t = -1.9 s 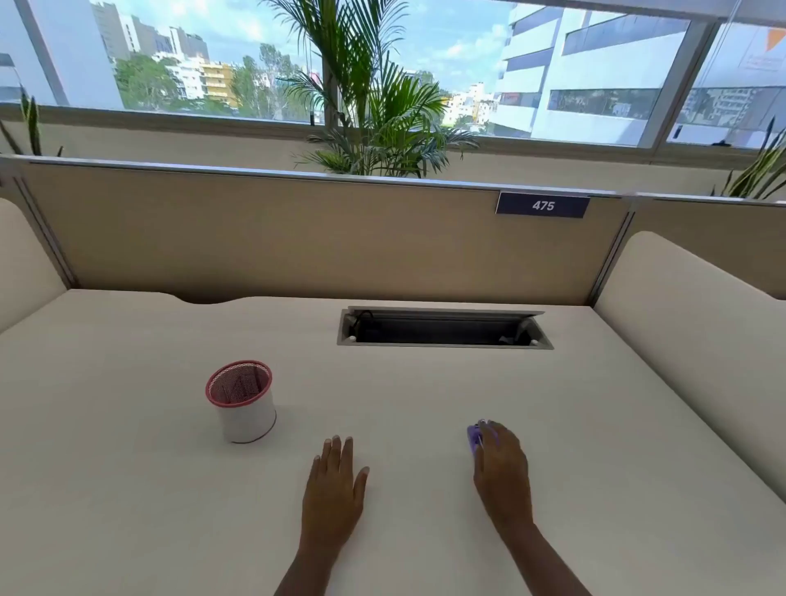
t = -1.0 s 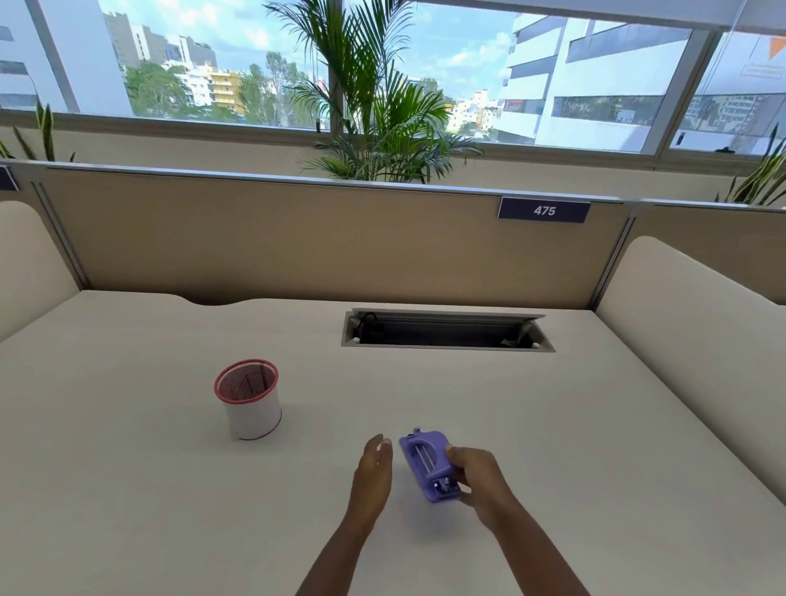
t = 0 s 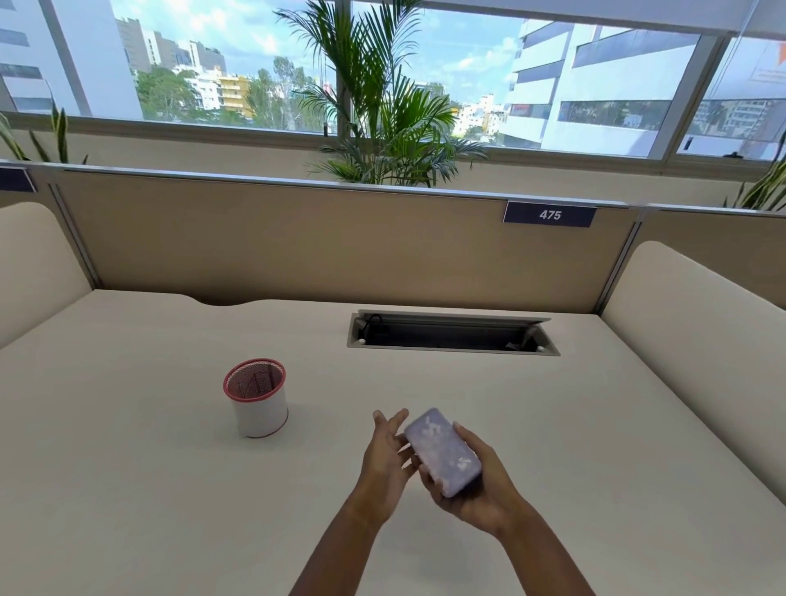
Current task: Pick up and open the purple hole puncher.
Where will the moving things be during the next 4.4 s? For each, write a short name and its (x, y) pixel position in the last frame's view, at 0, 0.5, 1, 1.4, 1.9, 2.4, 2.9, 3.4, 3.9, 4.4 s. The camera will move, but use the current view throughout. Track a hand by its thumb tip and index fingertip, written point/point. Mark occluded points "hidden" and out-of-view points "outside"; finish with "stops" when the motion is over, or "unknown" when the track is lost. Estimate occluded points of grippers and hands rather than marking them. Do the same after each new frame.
purple hole puncher: (445, 456) (430, 448) (398, 435) (394, 437) (408, 451) (410, 452) (409, 450) (435, 419) (433, 413) (420, 423)
clear plastic debris tray: (441, 452) (420, 452) hidden hidden hidden hidden hidden hidden hidden hidden
left hand: (382, 411)/(411, 411) (399, 416)/(432, 416) (374, 410)/(401, 402) (376, 411)/(406, 407) (394, 417)/(419, 429) (391, 419)/(416, 422) (392, 419)/(415, 414) (417, 428)/(440, 422) (415, 429)/(433, 422) (396, 406)/(425, 402)
right hand: (444, 430)/(419, 449) (421, 430)/(429, 409) (424, 441)/(403, 437) (423, 444)/(401, 440) (422, 402)/(407, 421) (424, 407)/(417, 416) (406, 426)/(407, 432) (438, 397)/(436, 409) (436, 393)/(435, 399) (422, 404)/(418, 407)

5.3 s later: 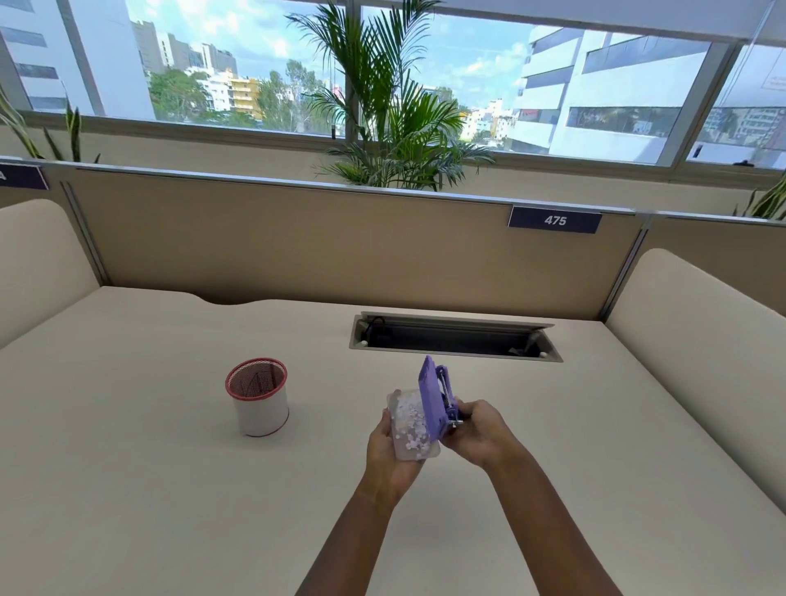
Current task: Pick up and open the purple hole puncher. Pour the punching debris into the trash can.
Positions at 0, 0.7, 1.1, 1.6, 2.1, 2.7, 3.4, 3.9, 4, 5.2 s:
purple hole puncher: (437, 398) (448, 399) (459, 418) (481, 457) stops
clear plastic debris tray: (411, 425) (419, 428) (404, 430) (394, 429) (391, 426) (381, 414) (347, 378) (292, 369) (287, 371) (256, 379)
left hand: (404, 402)/(421, 392) (420, 417)/(440, 399) (383, 416)/(412, 407) (377, 414)/(406, 411) (374, 413)/(402, 409) (364, 402)/(396, 391) (279, 379)/(255, 355) (276, 389)/(231, 372) stops
right hand: (446, 407)/(432, 400) (452, 400)/(436, 398) (473, 398)/(461, 408) (496, 437)/(492, 447) (485, 422)/(499, 423) (369, 438)/(399, 408) (345, 401)/(367, 380) (295, 391)/(315, 364) (291, 393)/(310, 366) (271, 382)/(249, 355)

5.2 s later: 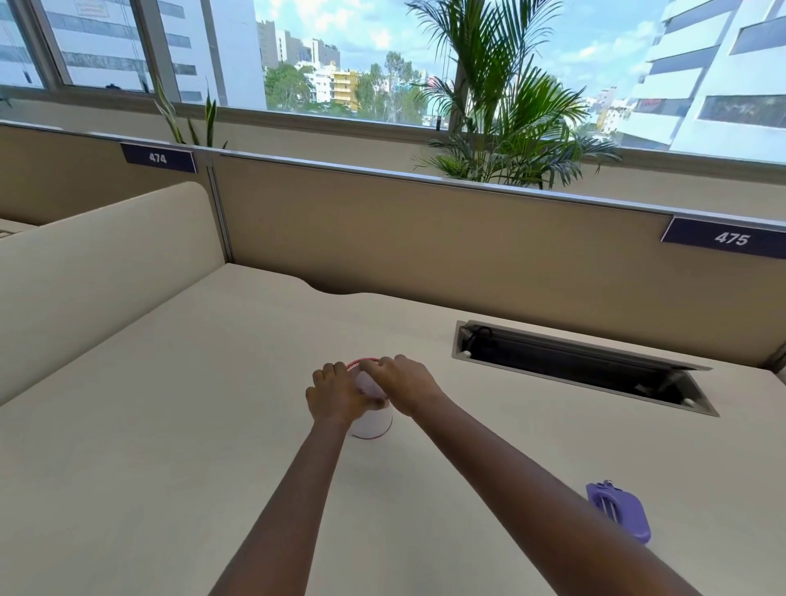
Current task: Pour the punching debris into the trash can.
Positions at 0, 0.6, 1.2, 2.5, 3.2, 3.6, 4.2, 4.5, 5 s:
clear plastic debris tray: (371, 383) (369, 376) (391, 368) (379, 374) (405, 377) (402, 376) (371, 377) (375, 379) (378, 368)
right hand: (386, 389)/(366, 357) (397, 378)/(368, 349) (410, 390)/(402, 350) (412, 386)/(380, 350) (414, 415)/(418, 369) (425, 398)/(416, 362) (394, 367)/(380, 361) (396, 368)/(380, 361) (403, 362)/(399, 354)

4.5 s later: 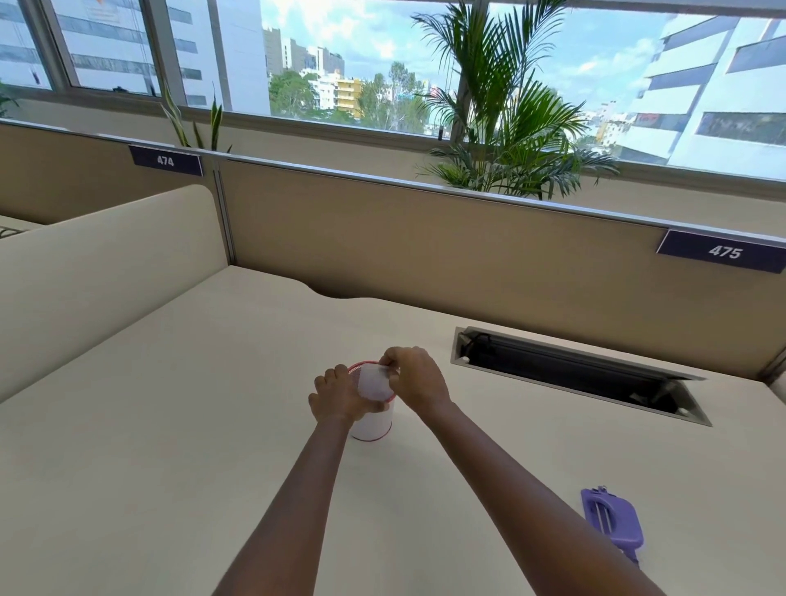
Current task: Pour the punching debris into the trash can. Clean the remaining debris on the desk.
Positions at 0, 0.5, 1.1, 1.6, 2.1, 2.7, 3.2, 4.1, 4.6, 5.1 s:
clear plastic debris tray: (376, 381) (379, 371) (413, 382) (435, 400) (463, 453) (529, 496) stops
left hand: (387, 400)/(342, 372) (388, 401)/(343, 371) (387, 401)/(341, 371) (374, 385)/(380, 379) (418, 432)/(425, 433) (365, 463)/(373, 448) (360, 522)/(352, 482) (359, 461)/(339, 429) stops
right hand: (397, 370)/(381, 364) (404, 365)/(400, 357) (430, 395)/(433, 384) (455, 414)/(459, 403) (481, 462)/(475, 437) (527, 516)/(545, 516) (528, 513)/(552, 514) (429, 452)/(401, 428) (412, 458)/(410, 464) (418, 455)/(416, 458)

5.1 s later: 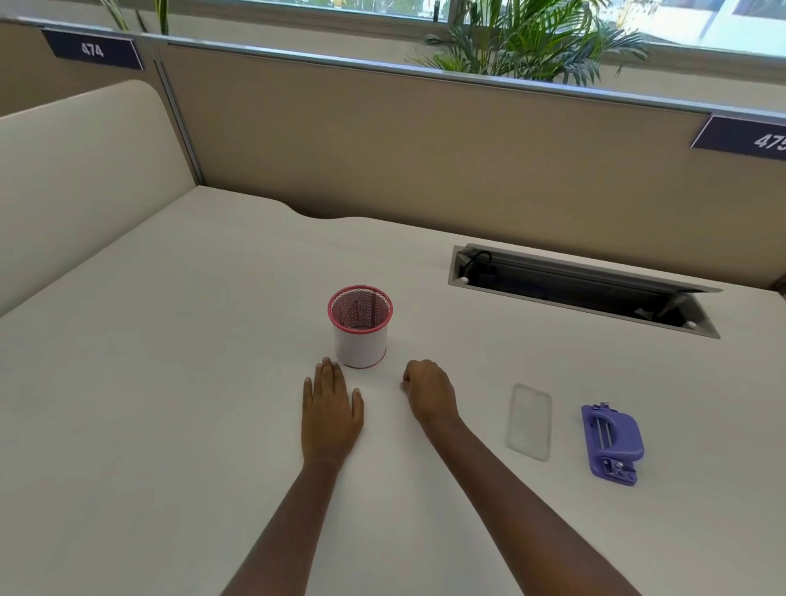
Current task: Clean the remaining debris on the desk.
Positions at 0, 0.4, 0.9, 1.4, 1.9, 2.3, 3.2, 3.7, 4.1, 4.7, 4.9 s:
left hand: (351, 386)/(330, 356) (352, 386)/(330, 357) (352, 385)/(331, 356) (351, 386)/(330, 356) (352, 387)/(331, 357) (351, 386)/(330, 356) (351, 386)/(330, 356) (350, 387)/(331, 357) (350, 389)/(331, 359) (389, 419)/(396, 398) (439, 407)/(447, 383)
right hand: (413, 380)/(412, 382) (417, 379)/(412, 380) (400, 304)/(397, 311) (394, 302)/(395, 306) (410, 379)/(400, 377) (408, 380)/(405, 383) (411, 375)/(403, 372) (386, 280)/(384, 283) (396, 288)/(393, 289) (550, 413)/(552, 397) (568, 434)/(556, 410)

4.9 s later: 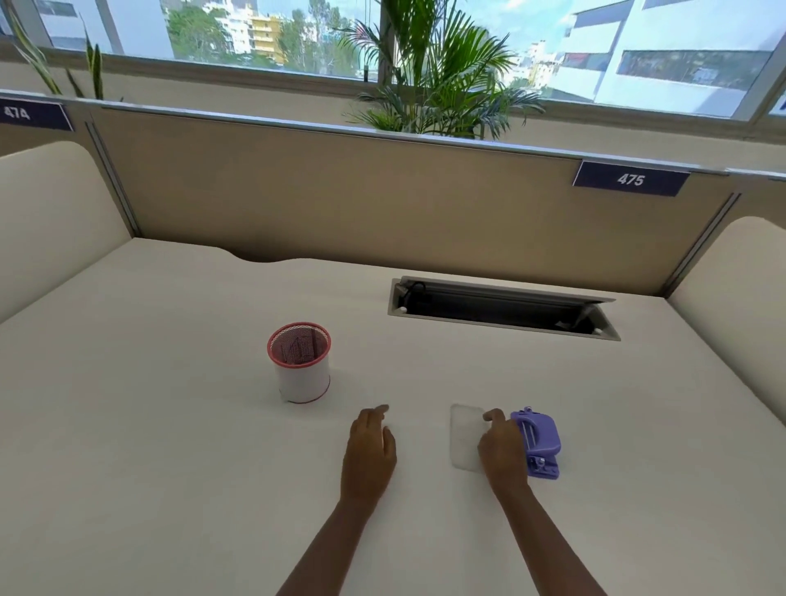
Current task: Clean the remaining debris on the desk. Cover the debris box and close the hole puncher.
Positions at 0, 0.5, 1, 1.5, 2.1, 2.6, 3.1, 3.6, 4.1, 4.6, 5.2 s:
purple hole puncher: (538, 442) (538, 442) (538, 442) (496, 439) (447, 441) (445, 444) (440, 446) (436, 436) (442, 437) (441, 437) (447, 439)
clear plastic debris tray: (470, 437) (462, 433) (460, 437) (450, 440) hidden hidden hidden hidden hidden hidden hidden
left hand: (382, 430)/(388, 406) (431, 413)/(443, 422) (428, 411)/(468, 420) (424, 415)/(457, 418) (429, 419)/(458, 423) (426, 410)/(456, 421) (411, 405)/(438, 415) (400, 400)/(435, 396) (402, 399)/(444, 393) (399, 397)/(441, 392) (410, 398)/(446, 400)
right hand: (500, 440)/(490, 420) (476, 442)/(473, 422) (554, 418)/(560, 405) (503, 430)/(502, 427) (454, 426)/(453, 420) (454, 431)/(449, 423) (445, 432)/(439, 419) (442, 435)/(436, 425) (450, 420)/(442, 408) (451, 417)/(444, 405) (457, 417)/(450, 407)

